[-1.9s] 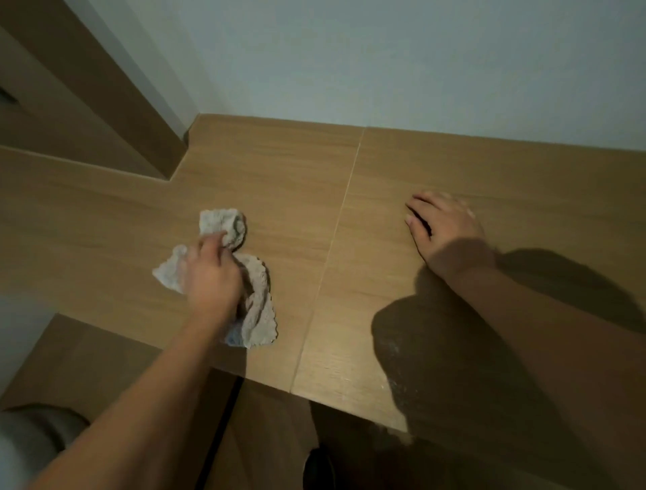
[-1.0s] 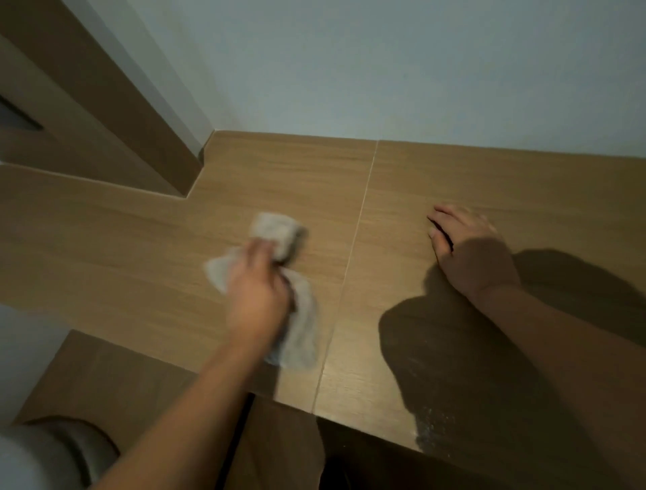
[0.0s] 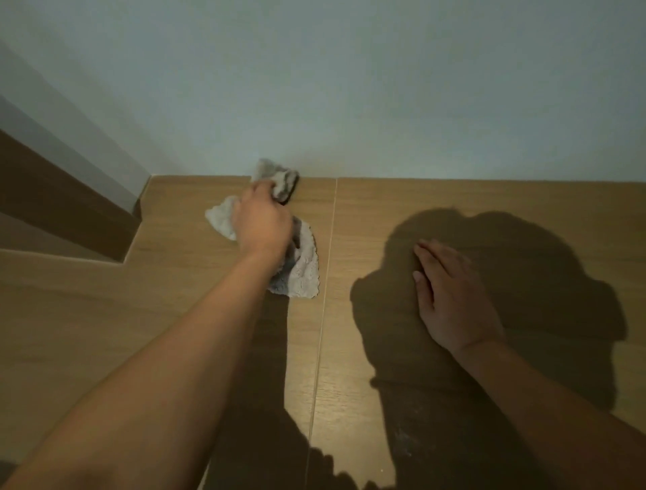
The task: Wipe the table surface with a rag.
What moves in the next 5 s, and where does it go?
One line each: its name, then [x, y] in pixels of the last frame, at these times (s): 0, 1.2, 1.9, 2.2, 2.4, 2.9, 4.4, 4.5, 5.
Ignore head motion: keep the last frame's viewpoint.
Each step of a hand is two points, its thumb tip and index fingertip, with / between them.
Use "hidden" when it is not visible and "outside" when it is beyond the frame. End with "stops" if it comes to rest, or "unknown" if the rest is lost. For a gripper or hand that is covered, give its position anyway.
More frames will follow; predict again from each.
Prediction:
light grey rag: [275, 230] [297, 411] [340, 398] [425, 450] [340, 394] [380, 323] [528, 251] [469, 258] [486, 370]
left hand: [266, 215]/[269, 192] [319, 397]/[300, 361] [356, 385]/[339, 367] [428, 426]/[413, 393] [363, 385]/[341, 363] [403, 332]/[387, 310] [543, 260]/[549, 235] [478, 240]/[471, 218] [505, 373]/[481, 329]
right hand: [419, 271]/[420, 247] [474, 292]/[466, 267] [474, 288]/[464, 271] [477, 288]/[466, 270] [477, 288]/[465, 270] [485, 283]/[473, 264] [590, 277]/[582, 257] [590, 275]/[580, 256] [592, 272]/[579, 250]

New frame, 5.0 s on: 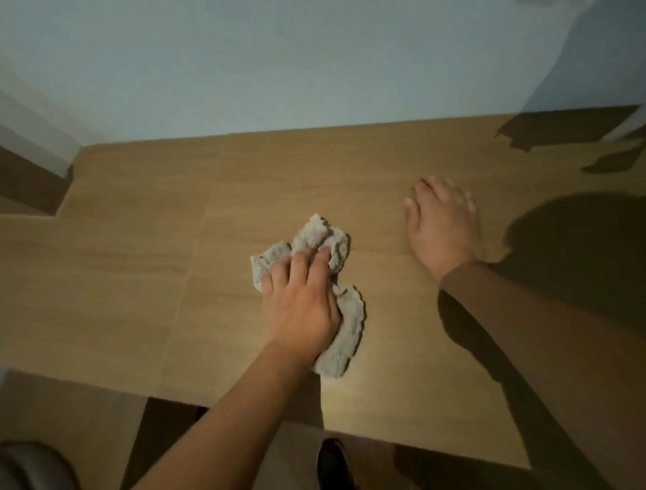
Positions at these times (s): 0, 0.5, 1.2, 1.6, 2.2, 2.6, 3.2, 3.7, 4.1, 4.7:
light grey rag: [315, 283] [310, 284] [426, 407] [280, 332] [339, 314] [307, 270] [349, 258] [442, 284] [346, 218] [385, 167]
left hand: [325, 283]/[320, 251] [324, 283]/[313, 260] [462, 440]/[445, 397] [294, 324]/[281, 310] [368, 317]/[348, 299] [302, 248]/[284, 238] [368, 249]/[358, 233] [468, 282]/[464, 254] [361, 202]/[337, 191] [399, 153]/[381, 146]
right hand: [414, 196]/[417, 180] [478, 257]/[471, 234] [478, 253]/[473, 234] [480, 252]/[473, 234] [482, 254]/[472, 234] [484, 252]/[473, 235] [561, 235]/[552, 210] [560, 234]/[553, 208] [558, 232]/[549, 206] [561, 233]/[548, 215]

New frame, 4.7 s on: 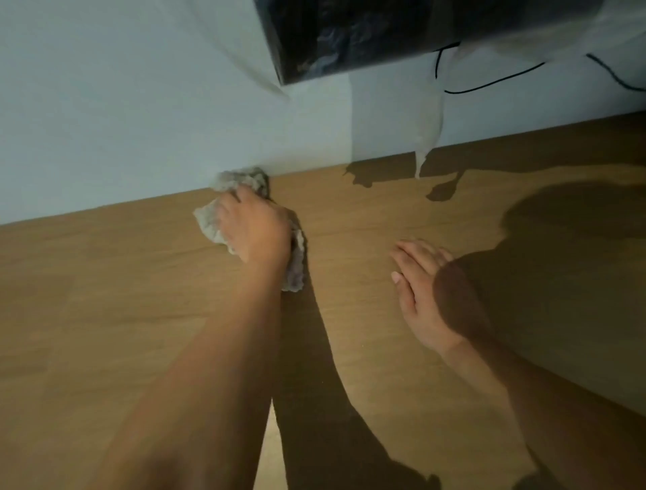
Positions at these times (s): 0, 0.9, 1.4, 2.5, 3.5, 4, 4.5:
light grey rag: [252, 224] [283, 383] [246, 388] [326, 309] [431, 355] [423, 351] [552, 425]
left hand: [261, 211]/[247, 205] [292, 401]/[300, 357] [261, 377]/[242, 358] [338, 292]/[314, 278] [451, 375]/[446, 338] [443, 357]/[429, 313] [568, 412]/[532, 356]
right hand: [400, 270]/[393, 253] [399, 270]/[394, 247] [500, 315]/[484, 286] [518, 286]/[513, 265] [520, 286]/[513, 264] [607, 288]/[571, 263] outside/[618, 284]

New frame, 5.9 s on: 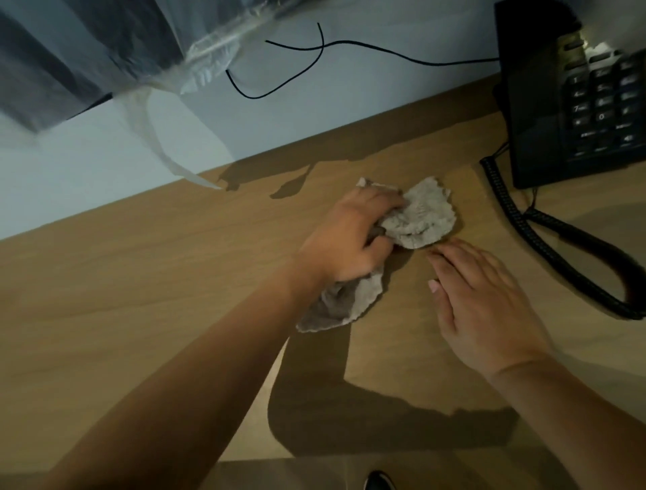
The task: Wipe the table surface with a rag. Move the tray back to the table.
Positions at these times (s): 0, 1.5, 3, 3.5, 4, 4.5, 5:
light grey rag: [376, 248] [388, 283] [412, 300] [431, 288] [431, 288] [431, 288] hidden
left hand: [387, 242]/[399, 205] [357, 315]/[342, 270] [309, 351]/[295, 314] [412, 353]/[381, 298] unknown
right hand: [439, 281]/[434, 254] [464, 281]/[446, 264] [418, 321]/[416, 288] [630, 452]/outside unknown

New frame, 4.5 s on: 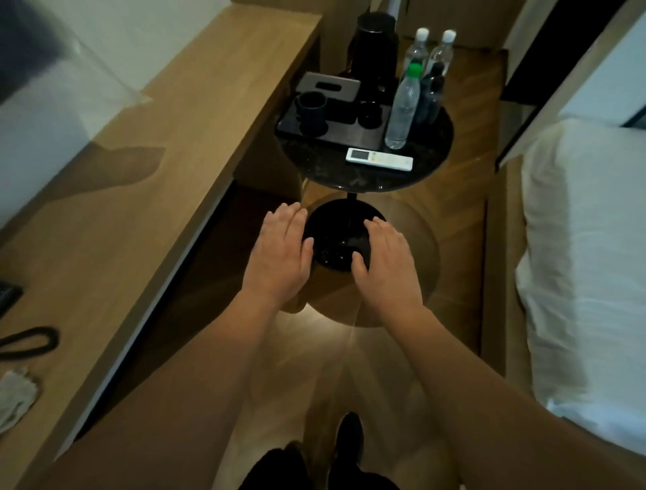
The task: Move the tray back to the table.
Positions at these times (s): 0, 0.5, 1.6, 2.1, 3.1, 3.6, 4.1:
dark metal cup: [312, 109] [312, 109] [312, 109] [312, 109] [309, 123] [308, 128] [300, 129]
left hand: [309, 236]/[302, 210] [328, 166]/[323, 148] [362, 106]/[351, 98] [325, 90]/[314, 86] [299, 77]/[291, 100] [299, 83]/[288, 105] [294, 78]/[278, 111]
right hand: [354, 251]/[367, 220] [374, 181]/[385, 158] [416, 60]/[424, 42] [377, 62]/[375, 50] [380, 105]/[389, 127] [381, 114]/[393, 130] [374, 111]/[387, 130]

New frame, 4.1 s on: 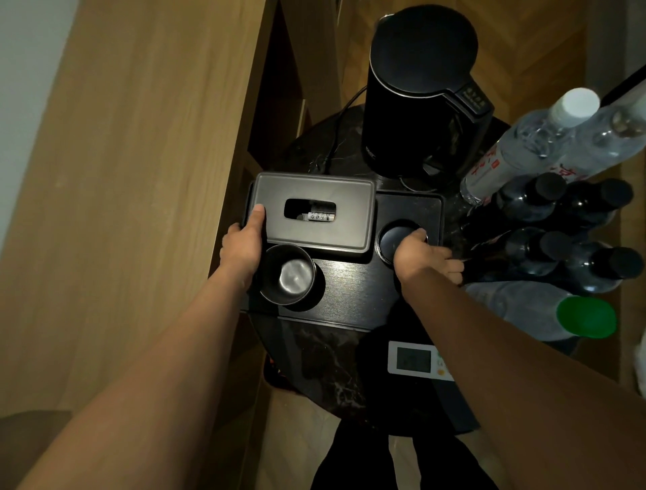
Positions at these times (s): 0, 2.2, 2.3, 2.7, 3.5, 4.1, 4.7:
black rectangular tray: [343, 263] outside outside outside outside hidden hidden
dark grey tissue box: [311, 211] outside outside outside hidden hidden hidden
dark metal cup: [288, 275] outside outside outside outside hidden hidden
round black ashtray: [400, 245] outside outside outside outside hidden hidden
right hand: [426, 232]/[451, 257] outside outside outside unknown

